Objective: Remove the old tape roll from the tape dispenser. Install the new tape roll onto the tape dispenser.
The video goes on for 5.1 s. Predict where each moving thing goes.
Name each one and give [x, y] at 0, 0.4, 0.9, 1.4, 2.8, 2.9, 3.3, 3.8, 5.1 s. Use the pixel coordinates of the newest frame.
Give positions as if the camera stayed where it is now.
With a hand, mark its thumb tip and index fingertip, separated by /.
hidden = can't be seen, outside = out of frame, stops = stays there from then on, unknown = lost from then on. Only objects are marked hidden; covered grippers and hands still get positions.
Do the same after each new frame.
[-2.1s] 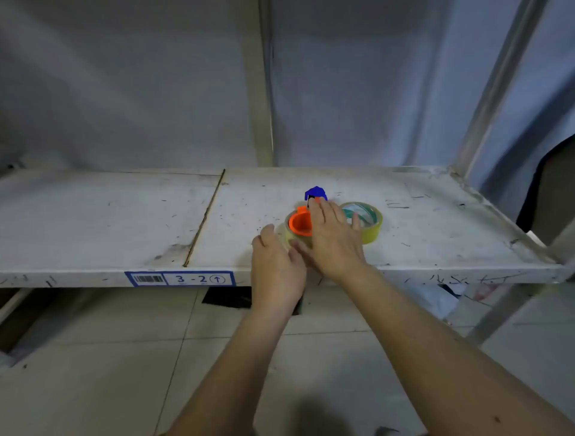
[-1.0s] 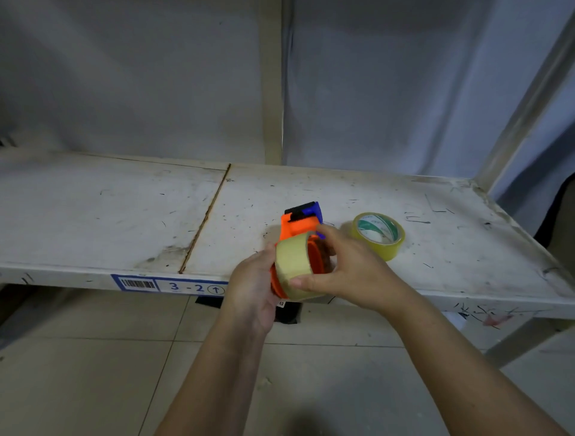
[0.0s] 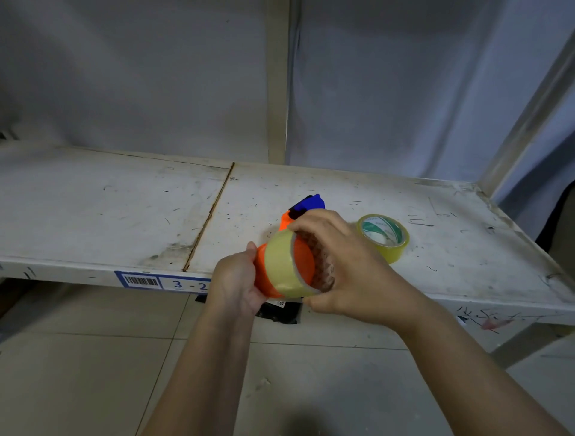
orange and blue tape dispenser: [287, 243] [289, 245] [307, 241] [310, 247] [311, 278] [311, 278] [311, 278] [311, 278] [295, 250]
pale tape roll with patterned white core: [297, 264] [392, 214] [453, 248] [453, 260] stops
yellow tape roll with green and white core: [383, 237] [383, 237] [383, 237] [383, 237] [334, 251] [323, 260] [314, 245] [314, 243] [327, 230]
left hand: [253, 244]/[266, 251] [253, 249]/[257, 252] [272, 238]/[267, 226] [285, 229]/[286, 231] [312, 211]/[315, 216] [305, 212]/[308, 216] [280, 206]/[286, 207] [277, 206]/[282, 207] [304, 253]/[281, 251]
right hand: [305, 302]/[285, 228] [370, 223]/[404, 179] [417, 243]/[465, 235] [380, 241]/[392, 222] [327, 243]/[335, 203] [316, 278]/[333, 198] [368, 224]/[365, 208] [371, 252]/[359, 209] [344, 219]/[340, 230]

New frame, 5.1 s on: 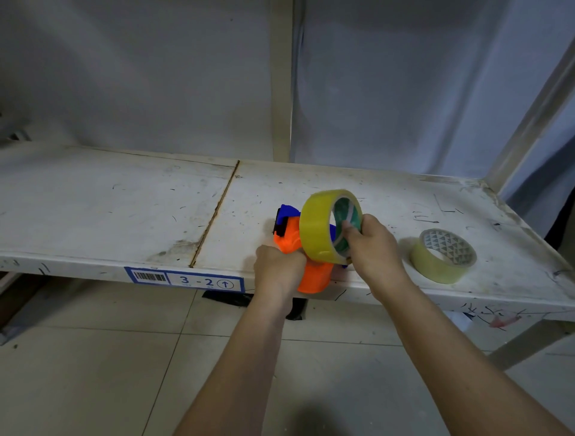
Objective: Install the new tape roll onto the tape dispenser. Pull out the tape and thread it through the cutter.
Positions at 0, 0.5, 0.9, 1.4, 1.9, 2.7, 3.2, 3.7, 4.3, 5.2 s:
orange and blue tape dispenser: [298, 246] [295, 242] [300, 229] [287, 235] [308, 223] [323, 219] [337, 228] [329, 271] [339, 258] [353, 250]
yellow tape roll with green and white core: [331, 227] [320, 243] [314, 248] [307, 246] [306, 250] [310, 249] [319, 255] [322, 252] [313, 251] [321, 248]
left hand: [307, 249]/[285, 248] [259, 237]/[291, 238] [258, 227]/[297, 226] [257, 229]/[290, 226] [300, 215]/[311, 222] [320, 224]/[319, 214] [337, 244]/[330, 217] [342, 262]/[316, 217] [320, 255]/[314, 210] [341, 261]/[329, 221]
right hand: [347, 215]/[343, 227] [342, 237]/[344, 251] [332, 238]/[335, 248] [294, 247]/[314, 231] [302, 258]/[310, 241] [330, 215]/[340, 197] [338, 230]/[340, 229] [332, 228]/[333, 236] [340, 236]/[343, 248] [357, 248]/[359, 243]

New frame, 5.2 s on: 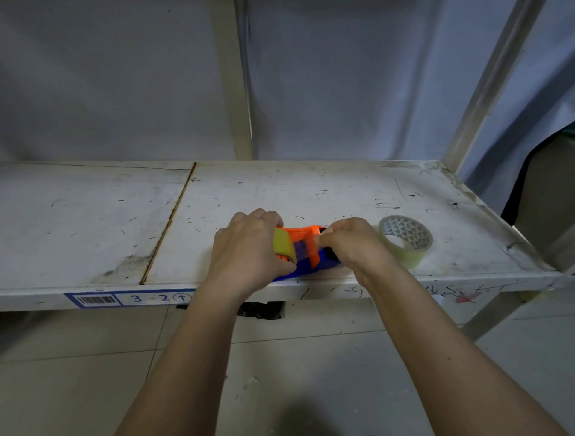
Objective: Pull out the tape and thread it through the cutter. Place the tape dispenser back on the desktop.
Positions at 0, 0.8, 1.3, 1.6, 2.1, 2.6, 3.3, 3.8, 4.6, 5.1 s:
orange and blue tape dispenser: [298, 252] [297, 250] [286, 249] [272, 246] [268, 246] [268, 235] [260, 226] [262, 228] [298, 225] [295, 225]
yellow tape roll with green and white core: [279, 248] [273, 248] [260, 251] [247, 250] [242, 252] [253, 258] [256, 250] [257, 252] [292, 244] [291, 245]
left hand: [298, 260]/[283, 220] [296, 258]/[278, 222] [286, 261]/[266, 222] [275, 256]/[254, 220] [266, 257]/[249, 218] [261, 240]/[256, 227] [247, 224]/[254, 224] [250, 223]/[255, 225] [259, 223]/[269, 227] [274, 237]/[276, 234]
right hand: [314, 245]/[315, 240] [357, 220]/[356, 230] [364, 216]/[359, 221] [391, 214]/[386, 217] [381, 207]/[375, 213] [342, 208]/[343, 205] [299, 240]/[294, 237] [289, 234]/[286, 222] [311, 234]/[315, 247] [308, 230]/[313, 237]

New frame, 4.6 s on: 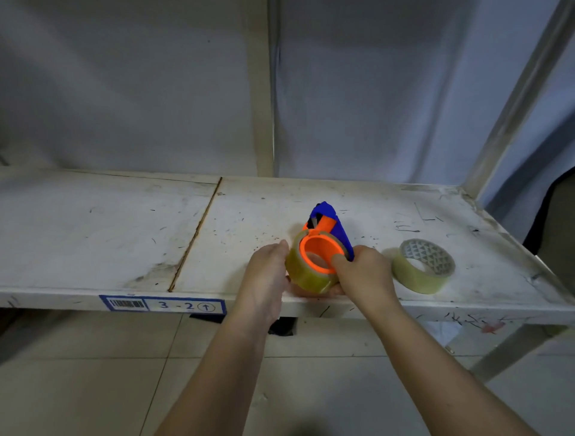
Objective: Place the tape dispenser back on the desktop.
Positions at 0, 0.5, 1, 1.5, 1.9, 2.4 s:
pale tape roll with patterned white core: [423, 265] [423, 265] [423, 265] [423, 265] [427, 256] [399, 253]
left hand: [285, 240]/[293, 244] [298, 254]/[299, 251] [296, 254]/[299, 259] [304, 251]/[292, 230] [329, 255]/[329, 244] [335, 261]/[338, 254]
right hand: [334, 253]/[337, 266] [331, 249]/[335, 256] [332, 249]/[337, 255] [353, 241]/[359, 242] [403, 258]/[411, 252] [394, 268]/[388, 250]

